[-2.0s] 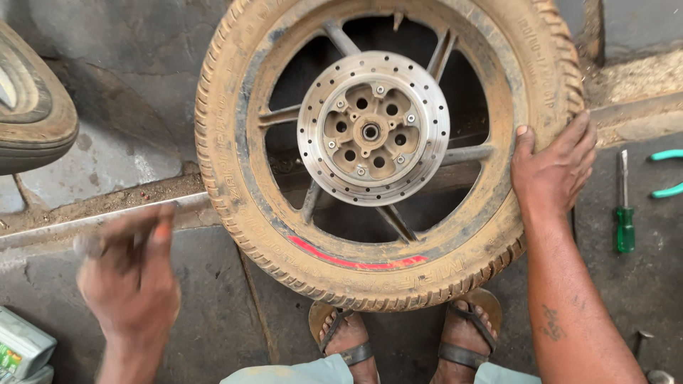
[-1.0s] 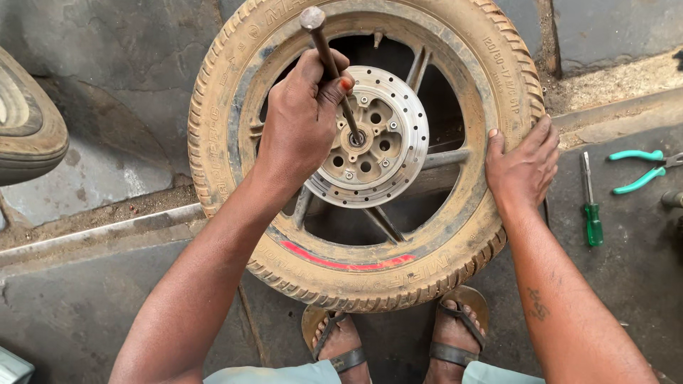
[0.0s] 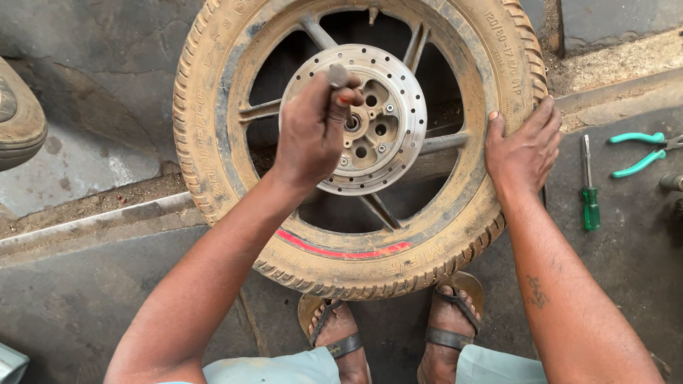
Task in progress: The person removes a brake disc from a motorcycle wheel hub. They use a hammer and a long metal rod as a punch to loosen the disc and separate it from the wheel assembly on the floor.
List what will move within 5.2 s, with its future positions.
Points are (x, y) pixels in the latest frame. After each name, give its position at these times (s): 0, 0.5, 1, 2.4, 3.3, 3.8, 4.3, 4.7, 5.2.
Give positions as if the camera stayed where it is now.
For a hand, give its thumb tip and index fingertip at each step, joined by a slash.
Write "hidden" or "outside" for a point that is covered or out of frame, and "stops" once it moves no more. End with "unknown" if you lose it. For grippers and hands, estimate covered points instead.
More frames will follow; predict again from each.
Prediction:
long metal punch rod: (343, 96) (346, 111) (336, 83) (343, 97) (348, 84) (351, 100) (357, 91) (348, 95) (347, 98)
left hand: (351, 94)/(355, 90) (355, 111)/(352, 109) (342, 72)/(345, 74) (353, 97)/(351, 98) (358, 82)/(354, 85) (360, 100)/(357, 95) (360, 91)/(358, 87) (359, 100)/(351, 93) (347, 100)/(357, 96)
right hand: (495, 119)/(555, 98) (496, 121)/(554, 100) (495, 121)/(553, 100) (493, 122)/(554, 101) (498, 118)/(560, 100) (501, 122)/(562, 102) (497, 123)/(558, 103) (499, 121)/(559, 99) (630, 151)/(651, 133)

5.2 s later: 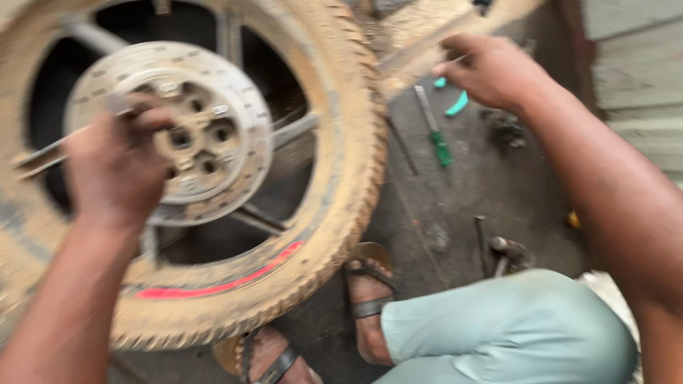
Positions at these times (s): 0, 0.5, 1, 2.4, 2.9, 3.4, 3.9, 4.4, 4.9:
long metal punch rod: (139, 115) (63, 111) (157, 142) hidden (145, 157) (103, 128) (124, 118) (132, 111) (129, 135)
steel hammer with metal handle: (506, 257) (506, 257) (506, 257) (506, 257) (506, 257) (438, 275) outside hidden (242, 14)
left hand: (143, 117)/(150, 109) (133, 125)/(140, 124) (175, 133)/(166, 131) (174, 131)/(165, 115) (146, 149)/(156, 134) (102, 80)/(94, 69) (105, 74)/(102, 66) (114, 65)/(45, 22) (115, 90)/(87, 57)
right hand: (438, 71)/(448, 49) (439, 215)/(459, 208) (389, 179)/(417, 163) (398, 241)/(436, 226) (482, 231)/(485, 223) unknown

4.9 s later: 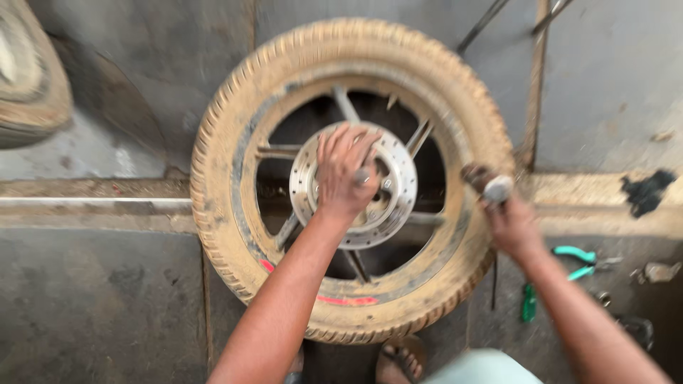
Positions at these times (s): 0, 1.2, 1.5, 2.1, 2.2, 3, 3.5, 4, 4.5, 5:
long metal punch rod: (361, 178) (357, 177) (363, 180) (367, 173) (367, 172) (370, 166) (366, 167) (360, 170) (354, 187) (351, 192)
steel hammer with metal handle: (491, 190) (472, 209) (454, 243) (389, 247) (387, 221) (376, 159) (407, 140) (429, 148) (464, 167) (471, 168)
left hand: (374, 155)/(378, 135) (368, 154)/(362, 152) (371, 163)/(365, 160) (373, 159)/(368, 155) (374, 164)/(369, 153) (366, 155)/(365, 156) (364, 155)/(362, 155) (363, 165)/(359, 159) (359, 165)/(357, 151) (360, 198)/(353, 180)
right hand: (486, 200)/(495, 189) (463, 208)/(469, 194) (462, 237)/(458, 220) (415, 237)/(400, 204) (413, 219)/(404, 187) (401, 174)/(417, 166) (426, 163)/(437, 158) (440, 169)/(442, 161) (469, 171)/(464, 177) (467, 170)/(464, 181)

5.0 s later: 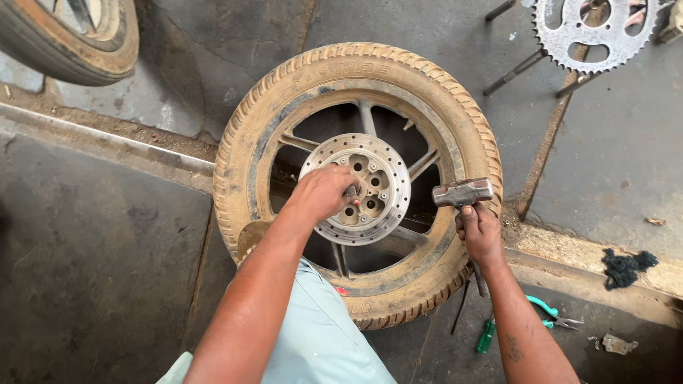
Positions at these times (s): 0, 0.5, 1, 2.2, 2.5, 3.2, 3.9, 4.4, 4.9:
long metal punch rod: (351, 193) (342, 175) (363, 187) (364, 178) (364, 177) (360, 177) (370, 179) (362, 176) (378, 198)
steel hammer with metal handle: (465, 203) (464, 201) (465, 203) (369, 243) (368, 236) (366, 241) (418, 237) (427, 251) (445, 277)
left hand: (358, 201)/(357, 183) (350, 183)/(360, 161) (353, 195)/(367, 173) (356, 183)/(361, 168) (358, 180)/(363, 161) (352, 179)/(358, 155) (372, 188)/(365, 181) (362, 184)/(355, 177) (366, 207)/(365, 199)
right hand: (465, 206)/(460, 214) (465, 205)/(461, 215) (465, 206)/(462, 216) (381, 250)/(366, 235) (378, 239)/(365, 224) (380, 244)/(362, 229) (424, 250)/(427, 231) (401, 251)/(403, 254) (401, 275)/(409, 275)

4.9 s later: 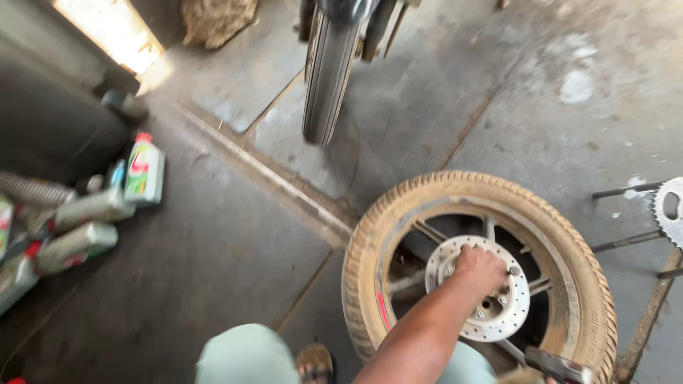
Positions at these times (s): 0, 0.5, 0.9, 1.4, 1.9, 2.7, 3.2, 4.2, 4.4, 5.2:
long metal punch rod: (510, 273) (514, 259) (524, 271) (524, 265) (517, 259) (516, 267) (513, 267) (514, 268) (512, 274) (522, 255)
steel hammer with metal handle: (559, 368) outside outside outside (532, 326) (525, 300) (579, 276) (568, 279) (564, 290) (591, 382)
left hand: (498, 278)/(494, 271) (507, 265)/(501, 259) (516, 274)/(510, 269) (517, 268)/(511, 262) (520, 264)/(534, 251) (512, 273)/(543, 252) (514, 269)/(541, 255) (515, 275)/(538, 249) (508, 280)/(532, 249) (516, 252)/(534, 248)
right hand: (511, 353)/(514, 357) outside outside outside/(582, 381) (533, 336)/(535, 314) (527, 315)/(539, 282) (564, 276)/(572, 285) (566, 291)/(573, 295) (563, 308)/(572, 325) (589, 383)/outside

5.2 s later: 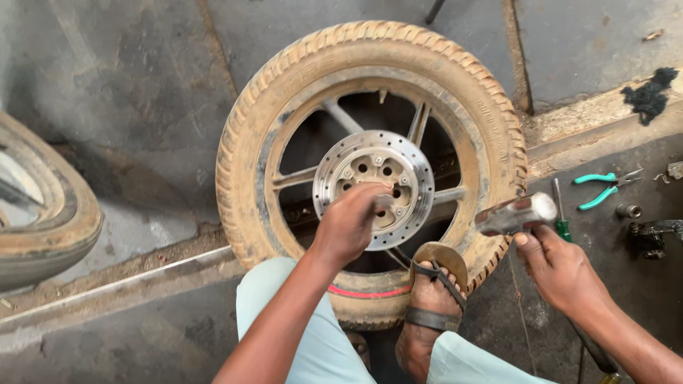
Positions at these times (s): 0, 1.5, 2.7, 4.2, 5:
long metal punch rod: (382, 202) (389, 201) (395, 188) (379, 197) (386, 198)
steel hammer with metal handle: (522, 224) (516, 222) (452, 233) (446, 206) (456, 198)
left hand: (376, 200)/(385, 185) (379, 204)/(390, 188) (385, 194)/(389, 178) (389, 195)/(373, 175) (408, 201)/(373, 172)
right hand: (522, 235)/(525, 238) (514, 235)/(518, 230) (461, 256)/(453, 239) (446, 230)/(449, 206) (450, 228)/(468, 206)

